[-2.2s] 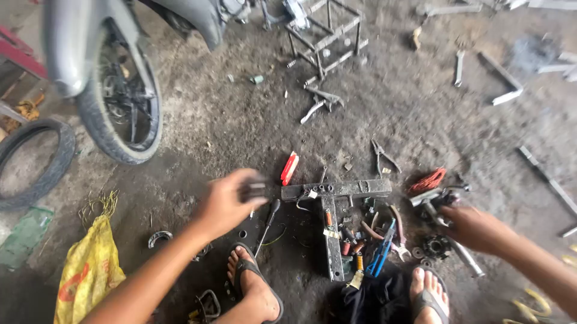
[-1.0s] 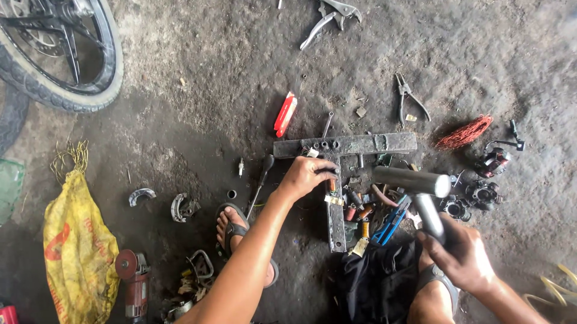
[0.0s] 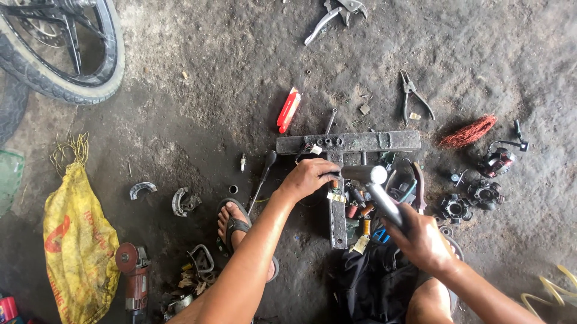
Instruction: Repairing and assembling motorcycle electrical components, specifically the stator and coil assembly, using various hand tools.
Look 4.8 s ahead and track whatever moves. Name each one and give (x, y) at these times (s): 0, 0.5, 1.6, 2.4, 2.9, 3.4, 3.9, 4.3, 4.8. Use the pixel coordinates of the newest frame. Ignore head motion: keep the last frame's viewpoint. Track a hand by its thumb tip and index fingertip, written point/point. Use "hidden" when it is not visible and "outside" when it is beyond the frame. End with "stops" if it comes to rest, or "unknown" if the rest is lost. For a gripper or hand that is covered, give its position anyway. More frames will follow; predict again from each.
steel hammer with tubular metal handle: (380, 195) (370, 200) (388, 200) (413, 197) (408, 198) (404, 199) (396, 200) (377, 200) (367, 202)
left hand: (335, 178)/(338, 167) (333, 179)/(336, 167) (332, 182)/(334, 171) (341, 176)/(340, 166) (344, 185)/(348, 176) (334, 177)/(336, 169) (337, 184)/(339, 174) (336, 186)/(334, 176) (337, 188)/(334, 176)
right hand: (386, 223)/(391, 208) (377, 225)/(382, 192) (385, 219)/(391, 204) (409, 225)/(416, 221) (401, 226)/(409, 222) (400, 226)/(408, 220) (395, 228)/(404, 222) (382, 226)/(391, 218) (376, 228)/(385, 222)

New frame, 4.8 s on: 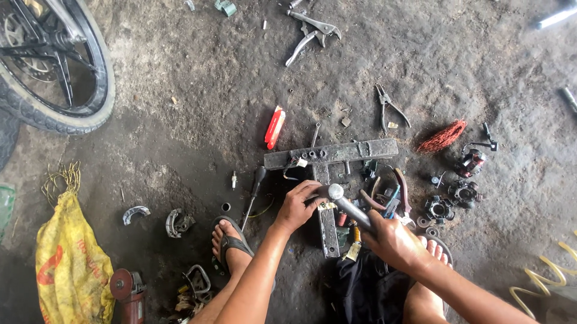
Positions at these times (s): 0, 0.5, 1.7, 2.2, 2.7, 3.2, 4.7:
steel hammer with tubular metal handle: (351, 210) (348, 210) (437, 190) (464, 196) stops
small copper-wound stator coil: (324, 202) (322, 202) (329, 167) (364, 196) (353, 215) (356, 213) (364, 207)
left hand: (324, 197)/(321, 186) (323, 197)/(320, 189) (337, 185)/(337, 187) (359, 205)/(359, 185) (361, 214)/(356, 208) (352, 210)/(350, 208) (363, 210)/(364, 201)
right hand: (364, 233)/(372, 228) (361, 233)/(372, 228) (438, 209)/(449, 199) (384, 214)/(383, 198) (365, 213)/(356, 207) (355, 225)/(349, 213) (360, 219)/(353, 205)

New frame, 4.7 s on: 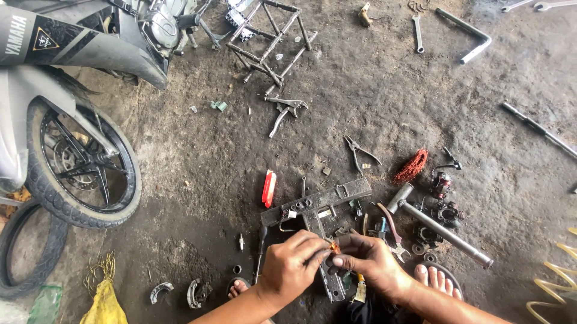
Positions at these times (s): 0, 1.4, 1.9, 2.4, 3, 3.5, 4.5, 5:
small copper-wound stator coil: (334, 248) (338, 243) (350, 229) (380, 231) (390, 233) (393, 234) (402, 234) (412, 229)
scrap of orange coil wrapping: hidden hidden (333, 238) (333, 228) (360, 235) (361, 237) (364, 242) (375, 227)
left hand: (326, 250)/(324, 242) (327, 244)/(326, 234) (329, 245)/(324, 239) (334, 231)/(331, 227) (365, 234)/(367, 227) (372, 253)/(375, 232) (379, 259)/(377, 222) (386, 234)/(387, 229)
right hand: (336, 260)/(332, 250) (347, 248)/(332, 246) (350, 241)/(360, 240) (379, 234)/(378, 241) (375, 236)/(373, 231) (376, 238)/(379, 230) (380, 234)/(381, 230) (391, 228)/(392, 226)

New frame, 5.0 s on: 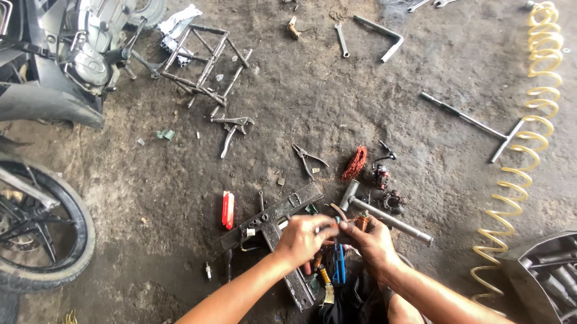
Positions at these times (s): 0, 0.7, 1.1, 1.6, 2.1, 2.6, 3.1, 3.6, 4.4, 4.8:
steel hammer with tubular metal handle: (380, 214) (380, 214) (380, 214) (380, 214) (380, 214) (380, 214) (380, 214) (386, 221) (391, 219) (385, 219)
small copper-wound stator coil: (363, 221) (332, 230) (309, 242) (286, 250) (287, 254) (283, 252) (277, 247) (279, 252) (283, 252) (285, 254)
scrap of orange coil wrapping: (335, 225) (333, 134) (330, 142) stops
left hand: (338, 231)/(339, 227) (332, 232)/(327, 221) (301, 244)/(304, 238) (285, 257)/(283, 248) (264, 255)/(269, 248) (275, 254)/(271, 246) (277, 252)/(273, 243) (275, 258)/(272, 252) (284, 262)/(283, 253) (284, 269)/(286, 255)
right hand: (344, 224)/(346, 222) (332, 243)/(333, 229) (311, 255)/(310, 245) (287, 265)/(294, 256) (289, 262)/(296, 254) (290, 271)/(293, 254) (328, 247)/(328, 232) (390, 233)/(395, 214) (396, 228)/(401, 213) (390, 231)/(396, 215)

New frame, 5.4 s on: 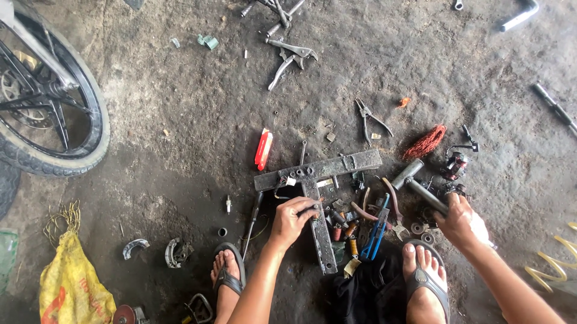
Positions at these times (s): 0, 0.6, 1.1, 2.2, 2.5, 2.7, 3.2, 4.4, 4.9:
steel hammer with tubular metal handle: (436, 202) (435, 202) (436, 202) (345, 232) (344, 227) (342, 229) (354, 227) (346, 232) (342, 234)
left hand: (316, 211)/(317, 202) (315, 211)/(317, 202) (314, 212)/(315, 203) (312, 214)/(315, 202) (314, 213)/(313, 205) (314, 218)/(316, 204) (308, 217)/(310, 213) (316, 220)/(314, 210) (314, 219)/(314, 209)
right hand: (434, 215)/(449, 203) (433, 214)/(449, 203) (434, 215)/(450, 203) (358, 250)/(367, 243) (359, 249)/(367, 234) (358, 250)/(363, 241) (363, 248)/(369, 228) (359, 252)/(368, 245) (360, 256)/(367, 247)

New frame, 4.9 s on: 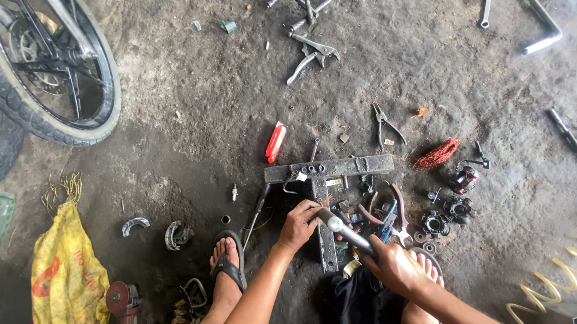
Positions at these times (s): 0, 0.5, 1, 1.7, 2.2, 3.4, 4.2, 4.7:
steel hammer with tubular metal handle: (350, 235) (360, 228) (361, 236) (373, 228) (409, 207) (428, 217) stops
left hand: (321, 218)/(323, 208) (323, 218)/(322, 209) (320, 217)/(320, 210) (325, 212)/(323, 201) (347, 212)/(330, 217) (312, 202)/(315, 194) (320, 219)/(321, 209) (323, 222)/(324, 213)
right hand: (364, 258)/(372, 250) (370, 253)/(376, 241) (368, 258)/(370, 237) (374, 248)/(379, 244) (415, 227)/(424, 222) (329, 226)/(328, 202) (330, 230)/(325, 205) (331, 226)/(324, 205)

